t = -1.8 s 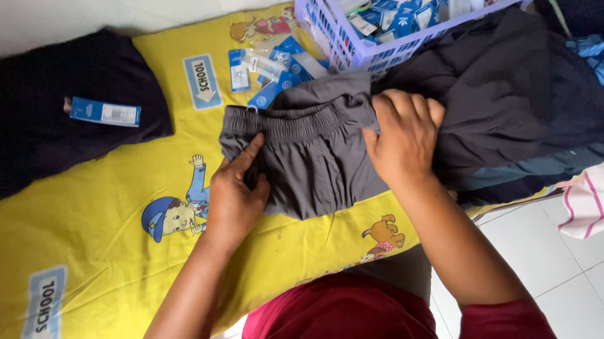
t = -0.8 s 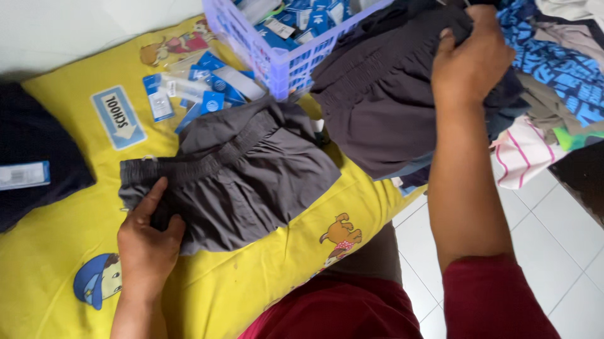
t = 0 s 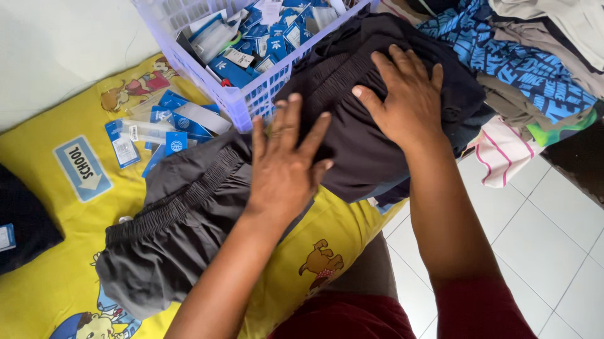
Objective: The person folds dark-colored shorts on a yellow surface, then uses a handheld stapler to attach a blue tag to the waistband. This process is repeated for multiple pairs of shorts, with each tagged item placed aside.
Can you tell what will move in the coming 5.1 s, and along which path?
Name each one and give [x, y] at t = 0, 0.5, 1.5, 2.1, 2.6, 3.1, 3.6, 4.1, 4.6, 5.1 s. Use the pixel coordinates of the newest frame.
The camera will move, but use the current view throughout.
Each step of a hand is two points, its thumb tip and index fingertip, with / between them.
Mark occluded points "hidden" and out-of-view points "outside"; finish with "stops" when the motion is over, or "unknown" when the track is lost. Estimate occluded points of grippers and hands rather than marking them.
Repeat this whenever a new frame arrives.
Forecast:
grey shorts: [189, 231] [189, 231] [186, 229] [207, 215] [162, 237] [118, 291] [136, 273] [135, 275] [143, 269] [144, 273]
dark plum shorts: [373, 118] [369, 108] [339, 137] stops
left hand: [329, 164]/[327, 114] [353, 137]/[348, 94] [105, 236]/[98, 228] [165, 219]/[150, 219] [109, 259]/[86, 242] [71, 297]/outside [149, 283]/[109, 253] [126, 284]/[98, 256] [142, 286]/[136, 289] [131, 284]/[134, 286]
right hand: [356, 89]/[376, 54] [365, 67]/[395, 37] [241, 171]/[242, 157] [245, 162]/[253, 141] [221, 166]/[225, 162] [137, 230]/[127, 188] [151, 291]/[133, 241] [163, 267]/[140, 248] [155, 267]/[167, 261] [165, 254]/[168, 252]

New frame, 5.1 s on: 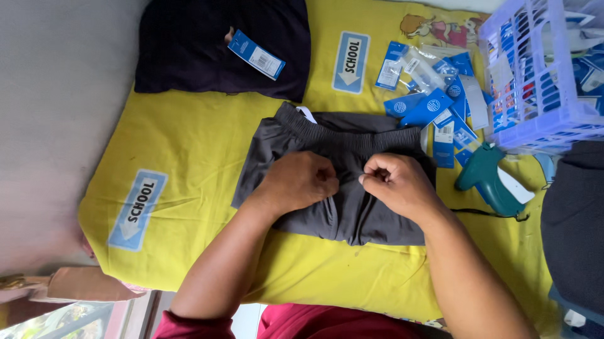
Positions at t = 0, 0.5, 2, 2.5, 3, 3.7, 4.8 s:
left hand: [340, 182]/[334, 183] [333, 185]/[341, 169] [339, 184]/[330, 167] [325, 176]/[332, 173] [327, 171]/[340, 175] [340, 176]/[346, 179] [340, 172]/[342, 174]
right hand: [364, 180]/[367, 180] [352, 186]/[350, 181] [346, 192]/[341, 192] [352, 184]/[347, 180] [364, 177]/[366, 174] [354, 177]/[355, 178] [422, 111]/[445, 90]

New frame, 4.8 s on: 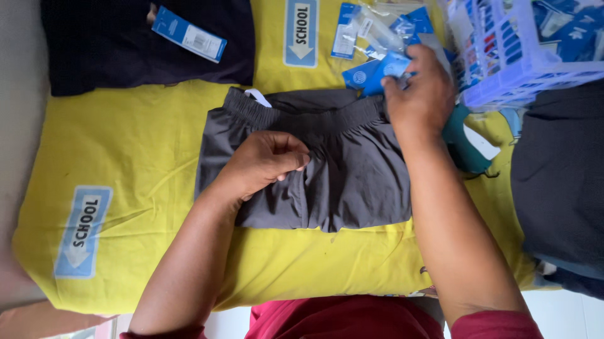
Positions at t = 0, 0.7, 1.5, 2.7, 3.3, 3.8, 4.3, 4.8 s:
grey shorts: [313, 160] [308, 154] [307, 154] stops
blue paper tag: [387, 73] [338, 181] [334, 178] [333, 178] [321, 167] [320, 166] [321, 160] [321, 171]
teal tagging gun: [466, 141] [466, 141] [466, 141] [424, 156] [349, 186] [344, 187] [343, 185] [349, 189]
left hand: [305, 159]/[308, 160] [309, 161]/[309, 155] [309, 174]/[311, 158] [307, 167]/[313, 159] [311, 170]/[314, 156] [307, 169]/[315, 157] [307, 175]/[311, 137] [309, 182]/[310, 148]
right hand: [386, 78]/[408, 51] [326, 162]/[317, 137] [319, 159]/[327, 150] [412, 161]/[407, 143] [351, 171]/[344, 164] [351, 173]/[341, 163] [347, 170]/[341, 160] [351, 173]/[346, 162]

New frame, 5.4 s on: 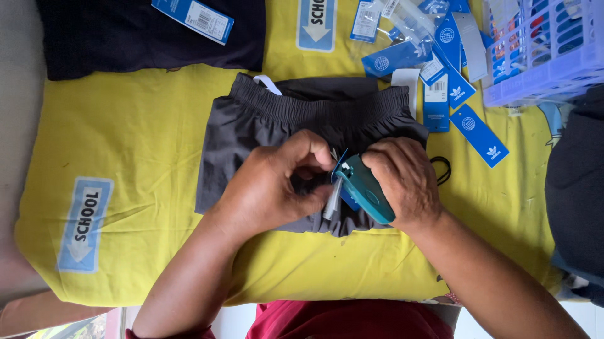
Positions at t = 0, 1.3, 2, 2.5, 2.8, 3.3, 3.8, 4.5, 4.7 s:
grey shorts: [313, 153] [317, 155] [322, 152] [325, 146] [299, 127] [184, 34] [174, 12] [170, 4] [170, 4]
blue paper tag: [343, 181] [338, 182] outside stops
teal tagging gun: [365, 188] [426, 163] [472, 102] [478, 125] stops
left hand: [325, 193]/[324, 160] [317, 170]/[314, 141] [263, 122]/[232, 101] [265, 123]/[252, 102] [220, 114]/[194, 86] outside outside outside outside
right hand: [369, 171]/[359, 158] [423, 137]/[428, 144] [448, 126]/[458, 107] [378, 142]/[395, 125] [346, 121]/[356, 102] [214, 5]/outside outside outside [155, 1]/outside

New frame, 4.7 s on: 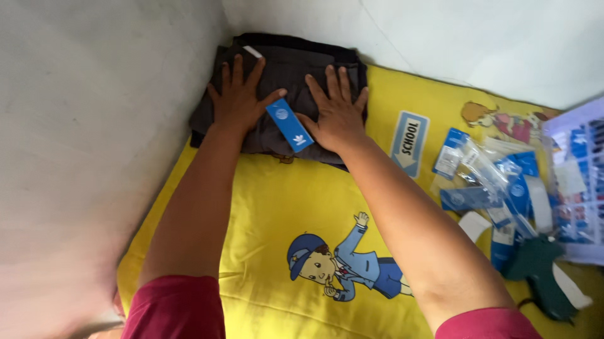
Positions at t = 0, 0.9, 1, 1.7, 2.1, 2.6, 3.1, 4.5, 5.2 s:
left hand: [284, 91]/[262, 58] [306, 175]/[288, 134] [320, 198]/[298, 158] [377, 272]/[366, 225] [423, 318]/[418, 269] outside outside outside outside
right hand: [294, 114]/[308, 76] [376, 236]/[392, 196] [376, 237]/[392, 197] [377, 240]/[383, 203] [426, 300]/[430, 280] outside outside outside outside

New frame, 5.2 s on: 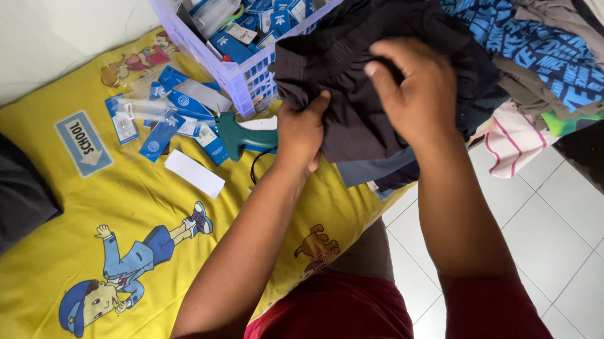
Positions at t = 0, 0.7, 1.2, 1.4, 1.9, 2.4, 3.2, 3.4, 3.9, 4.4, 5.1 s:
dark plum shorts: [363, 89] [386, 82] [375, 90] [373, 84] [372, 83] [374, 80] [330, 103] [271, 135] [115, 228] [20, 290] [73, 277]
left hand: [326, 91]/[321, 82] [358, 90]/[338, 66] [347, 143]/[338, 130] [332, 133]/[321, 130] [367, 156]/[355, 100] [331, 156]/[362, 103] [280, 151]/[294, 123] [229, 209]/[248, 167] [119, 296]/[123, 263] outside/[46, 311] [83, 322]/[93, 299]
right hand: [369, 63]/[371, 48] [447, 5]/outside [428, 26]/[434, 8] [430, 21]/[448, 8] [425, 27]/[438, 11] [396, 42]/outside [363, 56]/[359, 37] [314, 83]/[309, 64] [166, 175]/[154, 166] [98, 213]/[77, 208] [133, 210]/[118, 195]

